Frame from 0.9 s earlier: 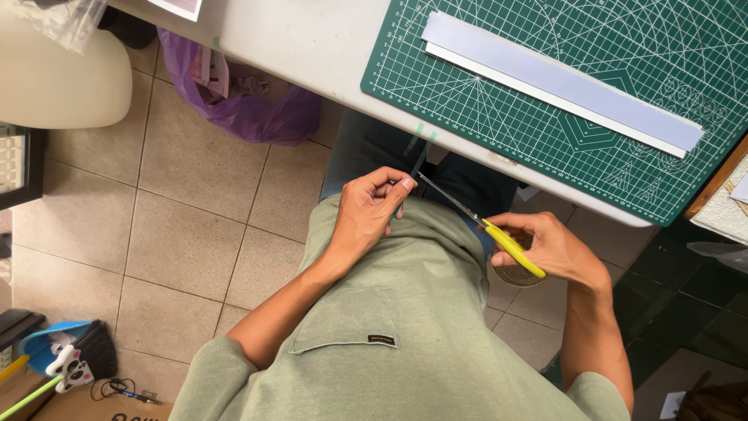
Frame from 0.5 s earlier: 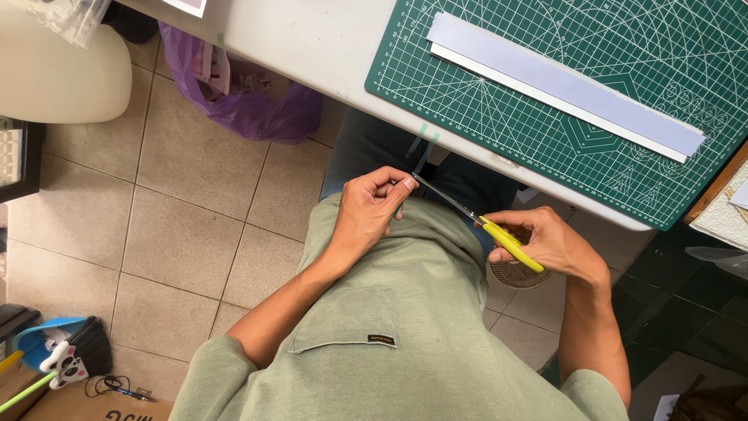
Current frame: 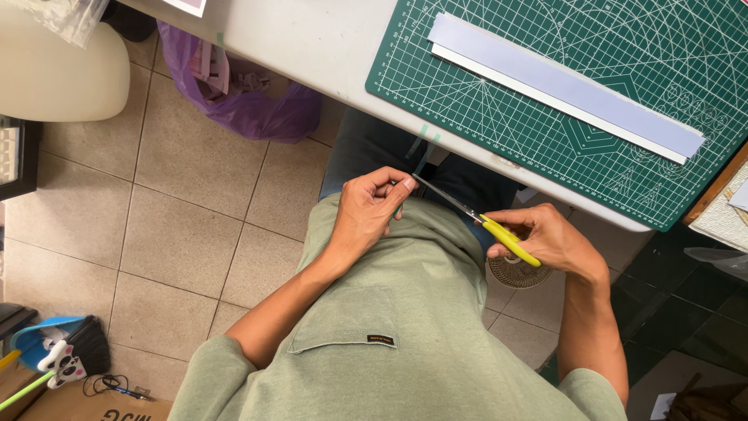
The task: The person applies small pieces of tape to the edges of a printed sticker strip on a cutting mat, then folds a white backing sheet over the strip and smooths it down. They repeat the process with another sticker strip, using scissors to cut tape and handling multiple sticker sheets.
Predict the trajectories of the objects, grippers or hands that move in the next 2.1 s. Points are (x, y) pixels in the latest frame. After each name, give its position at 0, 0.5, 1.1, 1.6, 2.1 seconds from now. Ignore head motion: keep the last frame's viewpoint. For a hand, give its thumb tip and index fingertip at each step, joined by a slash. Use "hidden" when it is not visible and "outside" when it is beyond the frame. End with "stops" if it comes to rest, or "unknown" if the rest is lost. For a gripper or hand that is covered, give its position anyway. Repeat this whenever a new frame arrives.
green tape strip: (400, 203) (392, 185) (360, 162) hidden hidden
left hand: (413, 182)/(416, 186) (411, 182)/(414, 186) (385, 159)/(374, 143) (433, 138)/(384, 124) (448, 133)/(391, 128)

